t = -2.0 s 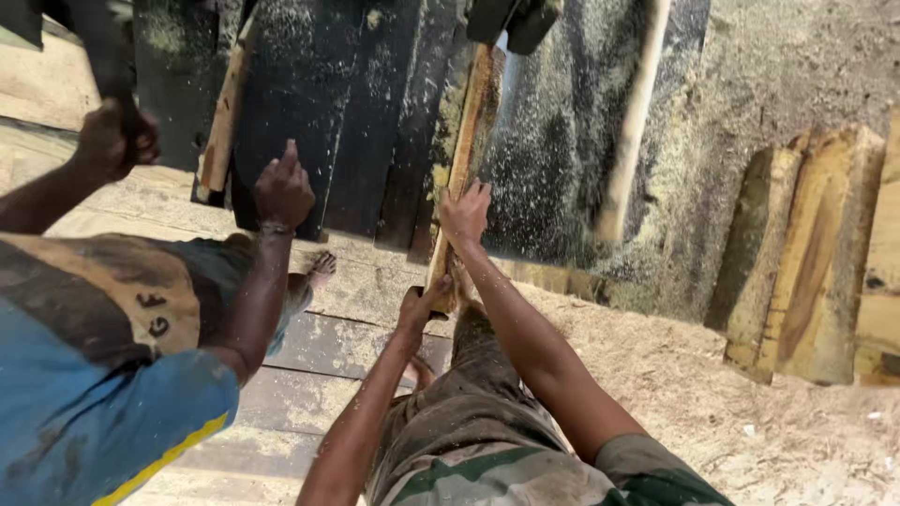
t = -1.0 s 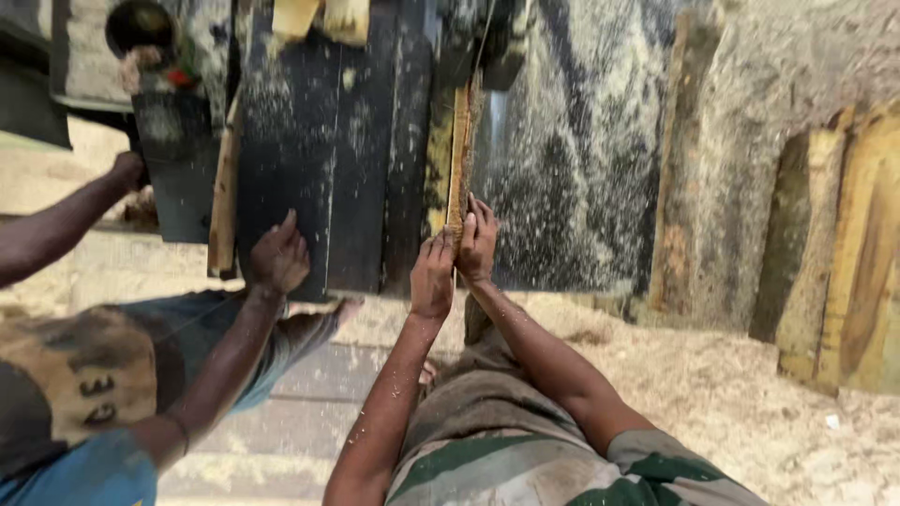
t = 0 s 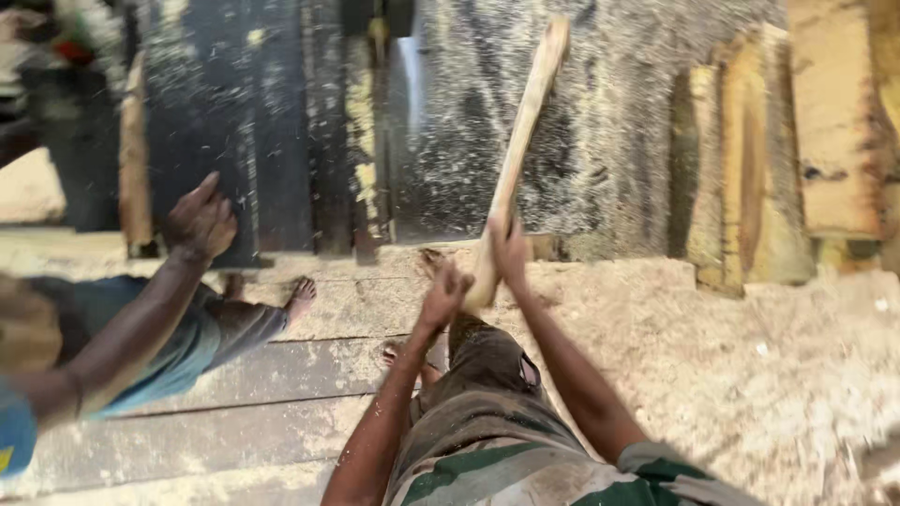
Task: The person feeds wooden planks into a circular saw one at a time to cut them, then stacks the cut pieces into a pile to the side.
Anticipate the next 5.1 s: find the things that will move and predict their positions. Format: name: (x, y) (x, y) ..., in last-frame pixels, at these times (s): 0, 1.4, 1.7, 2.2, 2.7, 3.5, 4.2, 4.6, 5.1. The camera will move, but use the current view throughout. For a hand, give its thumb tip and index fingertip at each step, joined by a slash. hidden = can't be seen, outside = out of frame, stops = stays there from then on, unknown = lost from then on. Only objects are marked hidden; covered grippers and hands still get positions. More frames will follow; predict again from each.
narrow pale plank with bark edge: (517, 157) (386, 153) (380, 117) (377, 64) (382, 84) (382, 84) hidden hidden hidden
reddish-orange plank: hidden hidden hidden hidden hidden outside (819, 87) (631, 137) (603, 138)
curved pale pinkish plank: hidden hidden hidden hidden hidden outside (898, 142) (669, 132) (669, 132)
left hand: (460, 276)/(446, 263) (396, 309)/(387, 279) (380, 258)/(381, 227) (377, 112)/(379, 95) (366, 286)/(355, 268) (472, 263)/(467, 249) (552, 255)/(549, 239) (528, 250)/(503, 226) (535, 247)/(510, 229)
right hand: (491, 213)/(510, 202) (392, 244)/(401, 218) (392, 199)/(399, 180) (397, 46)/(393, 48) (648, 246)/(701, 241) outside (766, 183)/(881, 180) (596, 224)/(636, 196) (566, 179)/(644, 157)

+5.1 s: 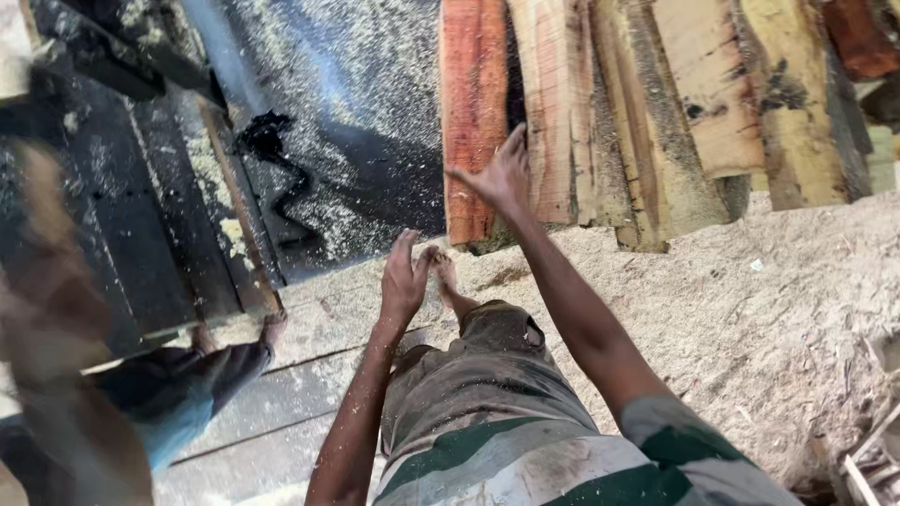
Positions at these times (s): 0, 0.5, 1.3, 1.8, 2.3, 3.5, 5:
reddish-orange plank: (474, 119) (443, 209) (267, 183) (263, 168) (241, 129) hidden (433, 65)
curved pale pinkish plank: (546, 110) (546, 110) (546, 110) (546, 110) (546, 110) (494, 119) (238, 205)
left hand: (429, 253)/(409, 235) (421, 306)/(395, 292) (293, 269)/(292, 308) (312, 295)/(266, 275) (248, 226)/(230, 196) (346, 328)/(339, 313) (319, 311)/(264, 296)
right hand: (447, 172)/(525, 127) (410, 247)/(484, 227) (252, 208)/(278, 168) (269, 210)/(304, 175) (235, 141)/(267, 111) (474, 167)/(544, 129) (285, 257)/(315, 213)

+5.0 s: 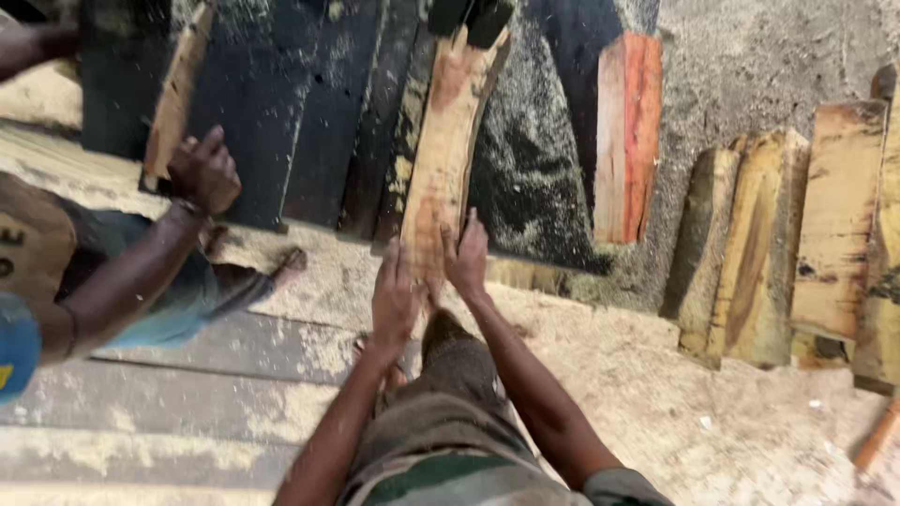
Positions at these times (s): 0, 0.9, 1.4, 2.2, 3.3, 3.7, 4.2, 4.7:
reddish-orange plank: (627, 138) (627, 138) (577, 175) (448, 133) (441, 78) (447, 49) stops
curved pale pinkish plank: (444, 157) (463, 68) (515, 77) (594, 89) (594, 89) (579, 194) (430, 193) (438, 141)
left hand: (426, 279)/(393, 242) (430, 95)/(424, 69) (462, 271)/(449, 232) (416, 250)/(411, 215) (429, 99)/(426, 83) (490, 279)/(489, 268) (390, 325)/(387, 291) (404, 244)/(402, 210)
right hand: (438, 220)/(474, 196) (502, 56)/(506, 54) (554, 184)/(613, 171) (414, 123)/(485, 115) (564, 117)/(607, 102) (546, 213)/(596, 193) (391, 206)/(461, 177) (413, 142)/(476, 114)

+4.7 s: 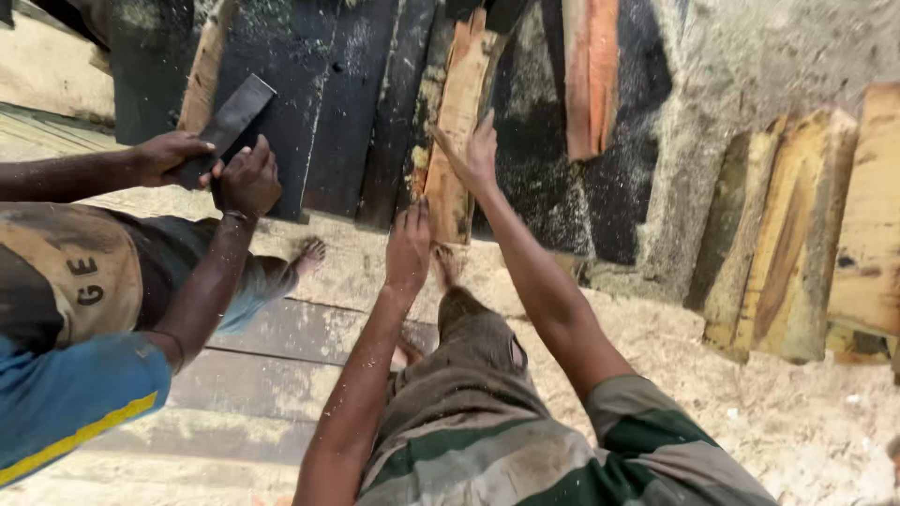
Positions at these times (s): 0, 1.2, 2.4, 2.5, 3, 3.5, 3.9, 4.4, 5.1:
reddish-orange plank: (591, 67) (538, 157) (463, 81) (463, 76) (464, 53) (511, 74) (547, 89) (589, 107) (589, 107)
curved pale pinkish plank: (456, 129) hidden (592, 135) (592, 135) (592, 135) (449, 200) (455, 129) (456, 109) (478, 46)
left hand: (422, 231)/(421, 198) (473, 286)/(476, 243) (433, 192)/(430, 153) (439, 170)/(437, 132) (449, 143)/(431, 107) (418, 340)/(414, 300) (423, 260)/(421, 223) (424, 225)/(423, 195) (442, 96)/(437, 70)
right hand: (431, 130)/(496, 100) (514, 165)/(570, 154) (474, 121)/(487, 103) (479, 93)/(490, 77) (568, 137)/(629, 111) (415, 224)/(475, 199) (427, 143)/(482, 114) (465, 166)/(468, 151) (558, 78)/(617, 51)

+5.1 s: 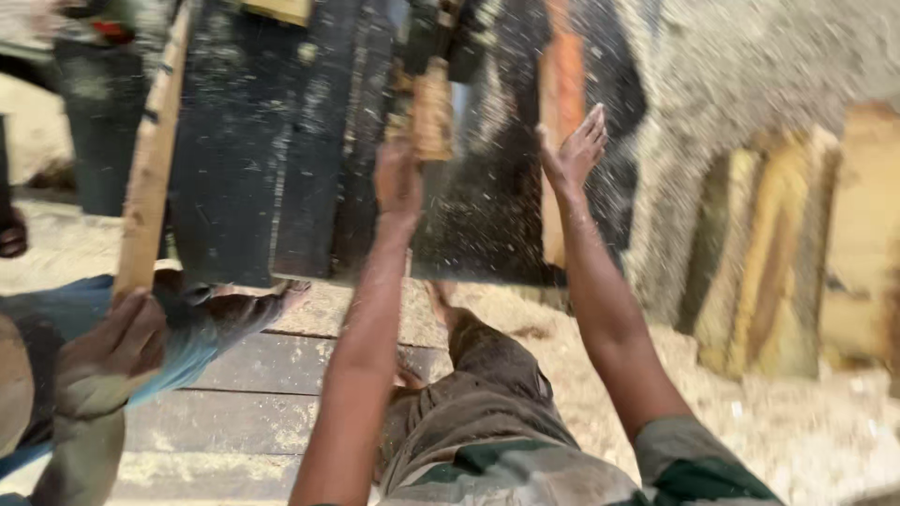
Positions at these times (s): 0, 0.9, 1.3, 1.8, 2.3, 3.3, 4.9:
reddish-orange plank: (562, 141) (421, 156) (419, 143) (427, 112) (427, 103) hidden hidden
curved pale pinkish plank: (433, 110) (512, 146) (550, 164) (550, 164) (563, 174) (404, 182) hidden
left hand: (409, 145)/(401, 119) (405, 276)/(396, 251) (403, 232)/(395, 218) (404, 182)/(403, 184) (420, 173)/(406, 153) (406, 293)/(402, 269) (393, 330)/(385, 308)
right hand: (527, 116)/(585, 85) (391, 169)/(444, 141) (389, 163)/(448, 136) (396, 134)/(449, 122) (541, 193)/(591, 149) (398, 180)/(436, 145) (563, 267)/(615, 258)

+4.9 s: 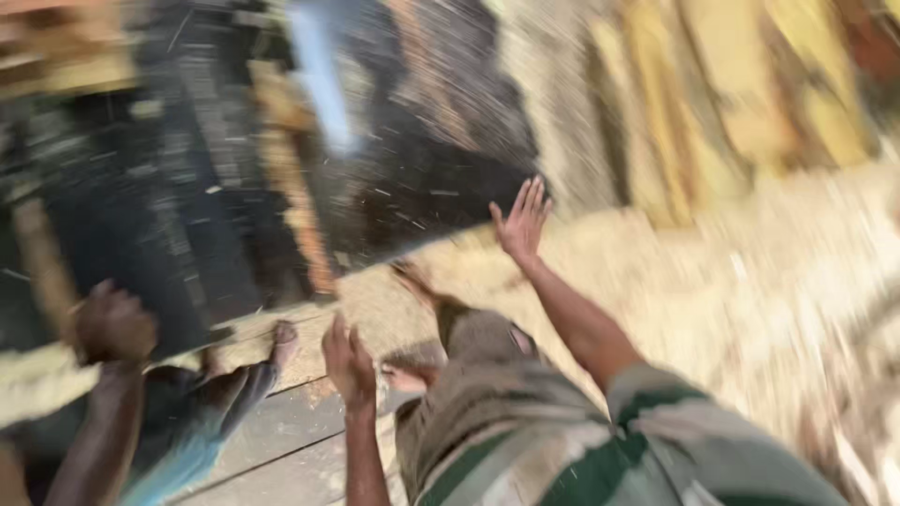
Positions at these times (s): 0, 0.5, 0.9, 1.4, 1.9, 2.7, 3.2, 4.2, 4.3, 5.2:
tapered yellow plank with dark knot: (823, 63) (823, 63) (823, 63) (800, 33) (649, 146) (355, 278) (324, 207) (319, 191) (321, 195) (308, 136)
left hand: (356, 327)/(340, 310) (387, 378)/(371, 380) (420, 329)/(398, 332) (587, 199)/(581, 197) (576, 254)/(556, 267) (387, 365)/(391, 373) (355, 288)/(355, 309) (375, 330)/(352, 300) (365, 327)/(347, 296) (337, 243)/(321, 207)
right hand: (488, 201)/(530, 171) (708, 203)/(766, 217) (836, 144)/(838, 151) (749, 160)/(795, 168) (651, 233)/(646, 217) (367, 281)/(376, 265) (323, 191)/(335, 180) (359, 260)/(361, 240) (360, 259)/(362, 235) (336, 156)/(337, 145)

